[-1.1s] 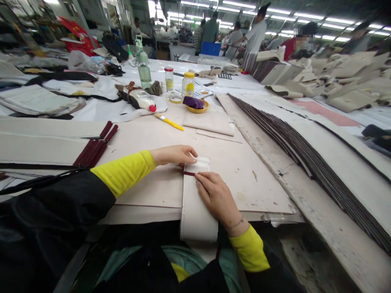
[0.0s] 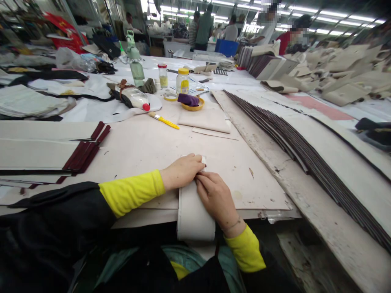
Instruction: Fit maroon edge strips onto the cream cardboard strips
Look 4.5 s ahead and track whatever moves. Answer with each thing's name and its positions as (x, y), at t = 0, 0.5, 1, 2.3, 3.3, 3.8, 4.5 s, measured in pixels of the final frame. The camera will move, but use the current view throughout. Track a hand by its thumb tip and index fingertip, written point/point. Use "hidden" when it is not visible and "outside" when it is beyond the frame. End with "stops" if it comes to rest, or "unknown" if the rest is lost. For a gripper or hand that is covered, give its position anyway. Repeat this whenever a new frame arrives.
left hand: (200, 171)/(204, 171) (189, 171)/(188, 164) (189, 170)/(185, 168) (197, 163)/(200, 159) (192, 169)/(193, 161) (191, 168)/(187, 161) (179, 177)/(179, 170)
right hand: (200, 183)/(194, 177) (193, 171)/(190, 162) (188, 171)/(186, 168) (198, 177)/(195, 168) (198, 174)/(196, 170) (192, 166)/(188, 160) (201, 166)/(202, 163)

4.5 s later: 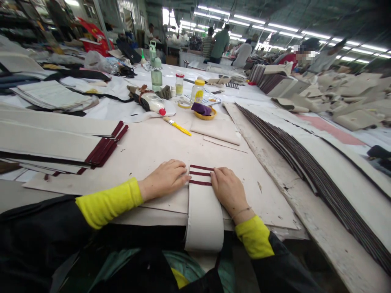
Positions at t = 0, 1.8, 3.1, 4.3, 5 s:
small bunch of cream strips with maroon ends: (205, 215) (65, 113) stops
bunch of five cream strips with maroon ends: hidden (320, 156) (266, 207) (200, 225) (194, 228)
fanned stack of plain-ended cream strips: hidden (277, 127) (226, 157) (209, 162) (208, 157)
right hand: (212, 174)/(212, 171) (318, 181)/(343, 172) (267, 258)/(275, 237) unknown

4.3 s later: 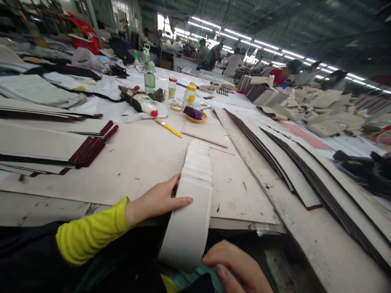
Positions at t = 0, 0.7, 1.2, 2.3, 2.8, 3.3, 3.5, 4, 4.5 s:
left hand: (191, 199)/(189, 174) (198, 188)/(200, 181) (197, 191)/(199, 183) (199, 195)/(204, 193) (190, 191)/(192, 184) (186, 191)/(187, 186) (184, 191)/(187, 186) (176, 177)/(176, 181) (191, 174)/(185, 173)

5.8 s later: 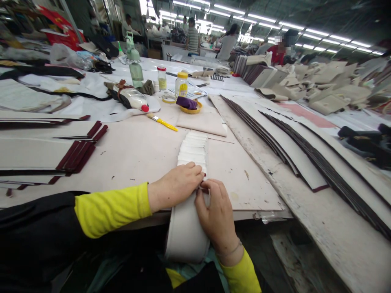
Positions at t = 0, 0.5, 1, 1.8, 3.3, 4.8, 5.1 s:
left hand: (200, 183)/(201, 182) (192, 184)/(193, 174) (185, 183)/(185, 174) (171, 176)/(178, 175) (195, 158)/(193, 159) (201, 183)/(200, 179) (200, 180)/(198, 178)
right hand: (203, 192)/(200, 185) (200, 184)/(197, 167) (188, 181)/(185, 174) (187, 189)/(186, 176) (192, 190)/(188, 176) (204, 182)/(209, 165) (203, 182)/(202, 167)

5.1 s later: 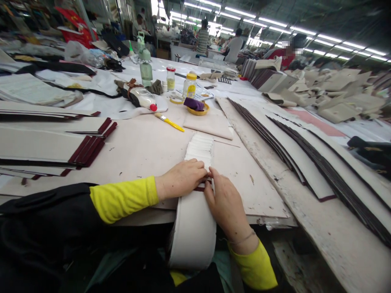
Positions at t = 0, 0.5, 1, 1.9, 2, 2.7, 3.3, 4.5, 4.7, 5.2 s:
left hand: (206, 181)/(203, 179) (191, 181)/(193, 172) (184, 183)/(188, 177) (194, 159)/(187, 160) (196, 157)/(190, 160) (201, 168)/(208, 167) (202, 172)/(204, 173) (187, 171)/(191, 170) (179, 172)/(188, 170) (190, 157)/(182, 159)
right hand: (208, 183)/(208, 169) (197, 178)/(194, 171) (193, 180)/(192, 178) (194, 180)/(192, 177) (194, 179)/(193, 177) (206, 180)/(205, 174) (210, 176)/(214, 157) (193, 171)/(192, 172) (192, 172)/(192, 172) (192, 174)/(190, 169)

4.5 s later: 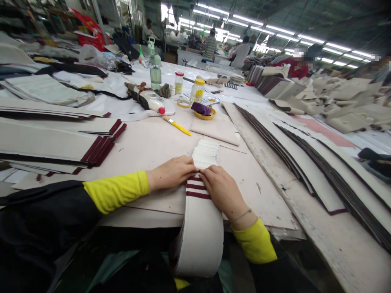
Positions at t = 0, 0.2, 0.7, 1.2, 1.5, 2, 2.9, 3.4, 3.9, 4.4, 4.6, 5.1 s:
bunch of five cream strips with maroon ends: (203, 230) (203, 230) (203, 231) (202, 229) (202, 229) (202, 229) (204, 230) (204, 227) (203, 228) (204, 230) (205, 232) (237, 231)
left hand: (194, 175)/(198, 174) (187, 176)/(195, 174) (198, 162)/(189, 163) (208, 162)/(207, 159) (207, 171)/(215, 165) (209, 170)/(215, 171) (200, 172)/(202, 167) (200, 173)/(199, 170) (191, 178)/(195, 168) (198, 216)/(189, 173) (199, 218)/(191, 174) (202, 253)/(209, 232)
right hand: (201, 176)/(199, 176) (200, 177)/(199, 177) (200, 179)/(198, 174) (203, 179)/(200, 177) (205, 181)/(200, 179) (214, 178)/(223, 161) (208, 175)/(208, 166) (203, 172)/(200, 171) (208, 172)/(208, 176) (223, 149)/(216, 162) (237, 151)/(216, 157) (216, 171)/(199, 178)

